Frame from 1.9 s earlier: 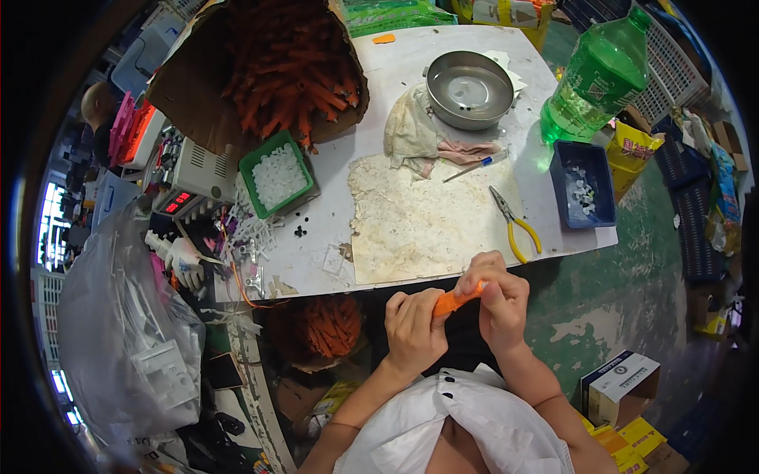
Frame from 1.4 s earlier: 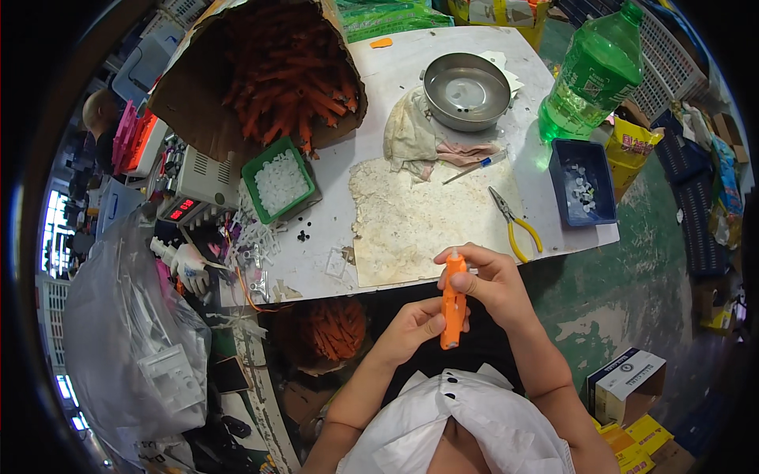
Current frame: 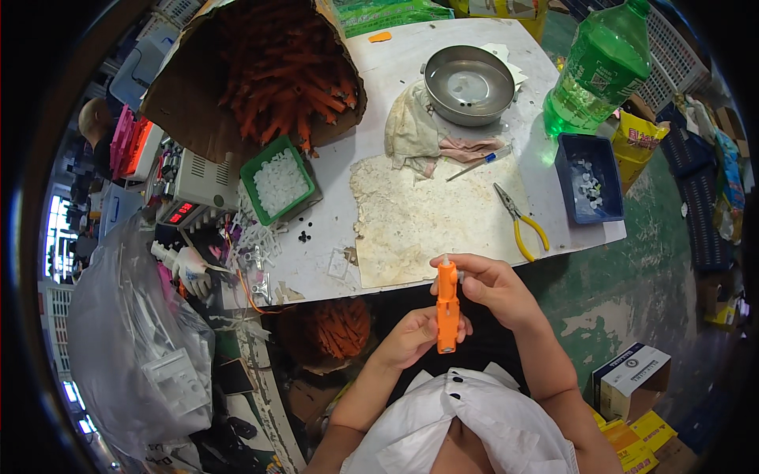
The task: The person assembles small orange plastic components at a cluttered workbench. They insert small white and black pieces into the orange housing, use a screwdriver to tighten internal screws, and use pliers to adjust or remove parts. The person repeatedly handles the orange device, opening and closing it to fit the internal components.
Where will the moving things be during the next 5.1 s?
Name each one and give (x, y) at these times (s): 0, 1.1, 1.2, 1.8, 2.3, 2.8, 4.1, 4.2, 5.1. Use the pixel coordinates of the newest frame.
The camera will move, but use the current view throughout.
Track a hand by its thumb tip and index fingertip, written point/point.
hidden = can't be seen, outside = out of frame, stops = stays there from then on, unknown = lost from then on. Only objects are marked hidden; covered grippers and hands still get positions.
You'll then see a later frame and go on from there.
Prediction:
orange plastic device: (447, 307) (437, 298) (409, 286) (419, 289) (431, 271) (417, 264) (475, 186) (487, 151) (494, 137)
yellow test connector with orange wire: hidden hidden hidden hidden (516, 300) (465, 302) (505, 240) (512, 204) (512, 182)
left hand: (431, 322)/(462, 326) (422, 316)/(455, 319) (393, 305)/(431, 299) (422, 311)/(436, 285) (445, 290)/(448, 267) (442, 279)/(424, 259) (418, 246)/(396, 221) (389, 243)/(372, 225) (382, 235)/(384, 230)
right hand: (454, 284)/(435, 258) (466, 293)/(448, 259) (505, 283)/(493, 266) (523, 227)/(514, 224) (507, 290)/(510, 277) (433, 304)/(453, 283) (478, 226)/(492, 225) (490, 191)/(505, 196) (496, 167)/(511, 174)

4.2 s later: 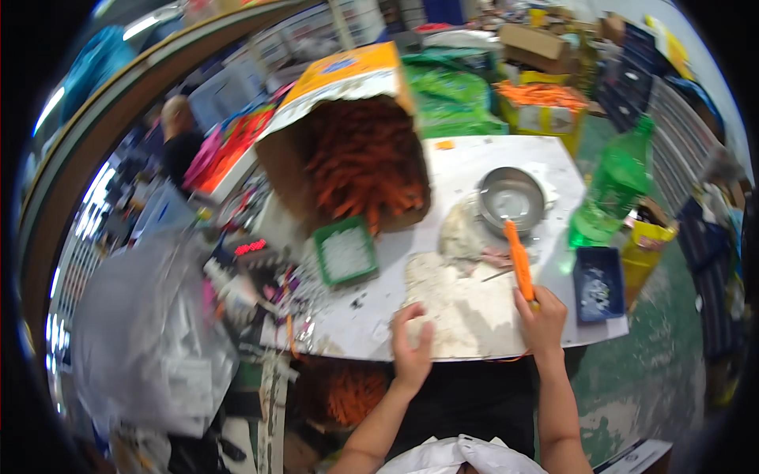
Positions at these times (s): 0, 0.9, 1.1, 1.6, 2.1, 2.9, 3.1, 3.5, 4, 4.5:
orange plastic device: (519, 261) (526, 249) (525, 249) (523, 243) (324, 384) hidden hidden hidden hidden hidden
orange plastic device: hidden hidden hidden hidden hidden (410, 190) (452, 282) (455, 319) (459, 317) (465, 319)
yellow test connector with orange wire: (533, 306) (535, 288) (534, 288) (537, 282) (409, 381) (535, 371) (502, 344) (484, 355) (483, 356) (490, 355)
left hand: (429, 323)/(418, 306) (423, 317)/(425, 314) (422, 318)/(425, 314) (424, 316)/(427, 310) (435, 317)/(435, 312) (403, 183)/(406, 181) (428, 263)/(442, 258) (473, 331)/(460, 298) stops
right hand: (517, 293)/(528, 298) (524, 275)/(536, 281) (523, 275)/(534, 282) (527, 267)/(524, 278) (383, 397)/(387, 364) (512, 364)/(514, 368) (474, 349)/(488, 337) (467, 347)/(482, 341) stops

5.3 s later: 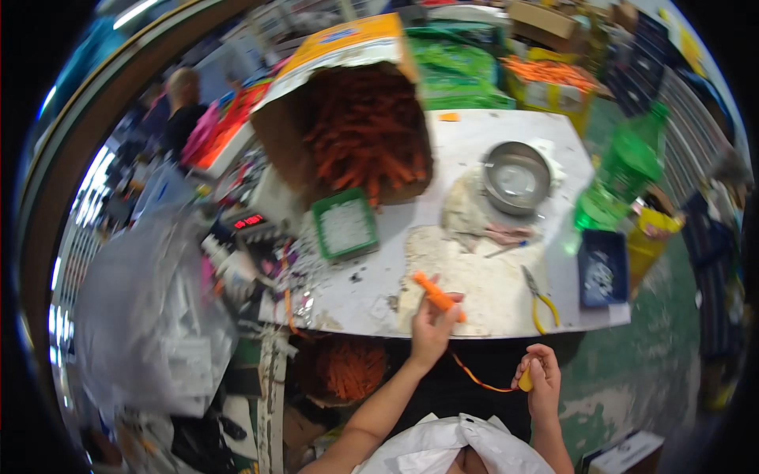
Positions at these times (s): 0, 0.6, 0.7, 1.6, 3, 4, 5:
orange plastic device: (439, 297) (443, 289) (443, 291) (459, 323) (469, 335) (468, 337) (474, 327)
small screwdriver with blue and clear handle: (512, 248) (512, 248) (512, 248) (506, 322) (506, 344) (514, 348) (505, 361)
left hand: (455, 308)/(436, 278) (458, 301)/(439, 269) (457, 303)/(439, 271) (463, 335)/(470, 304) (471, 350)/(477, 315) (469, 355)/(475, 318) (474, 342)/(479, 319)
right hand: (532, 359)/(528, 350) (533, 333)/(536, 329) (530, 304)/(533, 295) (509, 329)/(510, 318) (516, 343)/(502, 356) (525, 343)/(511, 360) (510, 370)/(507, 366)

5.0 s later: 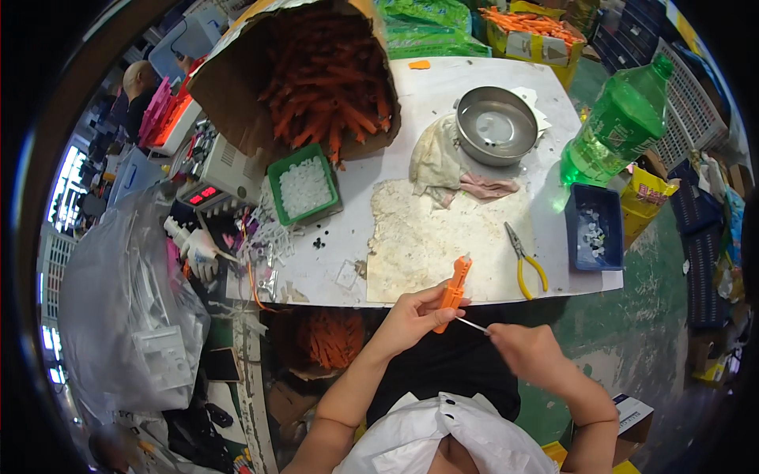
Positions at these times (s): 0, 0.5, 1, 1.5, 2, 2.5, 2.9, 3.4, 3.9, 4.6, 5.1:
orange plastic device: (452, 294) (478, 317) (438, 288) (435, 289) (443, 293) (442, 287) (435, 280) (442, 286) (447, 293) (442, 273) (448, 279)
small screwdriver with blue and clear handle: (489, 332) (531, 274) (496, 296) (496, 297) (499, 305) (496, 304) (497, 302) (486, 306) stops
left hand: (452, 311)/(458, 283) (465, 317)/(476, 289) (439, 305)/(435, 271) (436, 306)/(438, 268) (438, 306)/(446, 274) (439, 300)/(446, 269) (433, 293)/(432, 263) (444, 298)/(444, 271) (451, 303)/(452, 281) (445, 277)/(447, 257) (455, 287)/(450, 263)
right hand: (494, 341)/(491, 337) (516, 278)/(502, 283) (494, 307)/(495, 288) (506, 309)/(498, 296) (497, 318)/(495, 299) (508, 315)/(497, 301) (498, 314)/(495, 295) (495, 318)/(486, 301) (507, 319)/(489, 304) (498, 318)/(488, 303) (500, 324)/(486, 307)

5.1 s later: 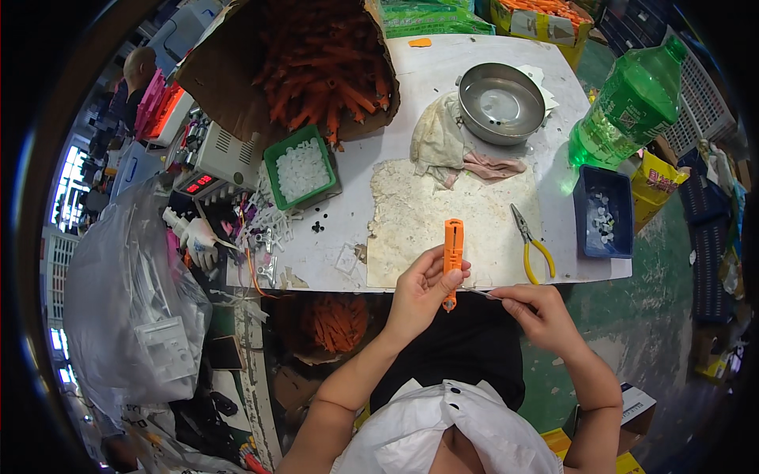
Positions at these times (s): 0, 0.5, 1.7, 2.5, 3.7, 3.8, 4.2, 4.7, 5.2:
orange plastic device: (453, 263) (441, 252) (448, 257) (439, 250) (442, 263) (444, 262) (440, 266) (435, 269) (428, 266)
orange housing cover half: hidden hidden hidden hidden (443, 224) (447, 212) (454, 198) stops
small screwdriver with blue and clear handle: (493, 297) (491, 295) (495, 297) (488, 296) (489, 215) (492, 217) (502, 225) stops
small silver motor: hidden hidden hidden hidden (417, 263) (417, 263) (417, 268) (414, 270) (401, 273)
left hand: (459, 272)/(455, 247) (445, 258)/(445, 239) (454, 266)/(453, 243) (442, 255)/(446, 239) (400, 267)/(392, 245) (413, 270)/(407, 246) (415, 275)/(415, 260) (413, 278)/(412, 262) (400, 278)/(401, 264)
right hand: (506, 312)/(492, 294) (503, 305)/(493, 294) (511, 310)/(502, 297) (503, 318)/(491, 293) (462, 244)/(462, 222) (463, 224)/(464, 203) (449, 279)/(450, 252) (438, 286)/(439, 258) (431, 286)/(432, 261)

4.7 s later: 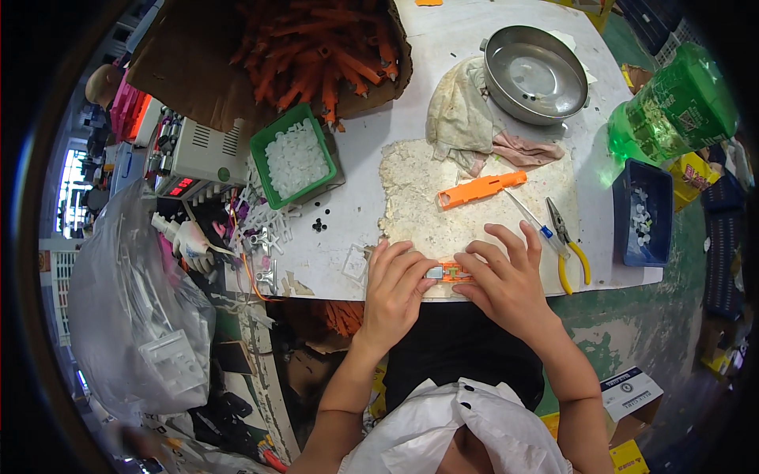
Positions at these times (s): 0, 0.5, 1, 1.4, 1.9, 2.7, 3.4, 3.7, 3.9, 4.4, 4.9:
small silver motor: (434, 273) (420, 284) (429, 306) (431, 310) (421, 279) (438, 273) (439, 271) hidden hidden hidden hidden
left hand: (432, 280)/(432, 263) (419, 289)/(419, 270) (415, 311)/(409, 275) (418, 317)/(416, 279) (424, 285)/(422, 264) (432, 276)/(439, 260) (435, 279)/(439, 261) (447, 291)/(462, 271) (449, 291)/(466, 271) (447, 289)/(462, 268) (453, 283)/(461, 270)
right hand: (461, 290)/(463, 261) (453, 292)/(456, 265) (432, 328)/(441, 313) (439, 327)/(444, 317) (466, 308)/(484, 292) (488, 295)/(496, 289) (466, 283)/(472, 259) (479, 281)/(487, 258) (478, 280)/(480, 260) (475, 279)/(476, 260) (472, 280)/(471, 260)

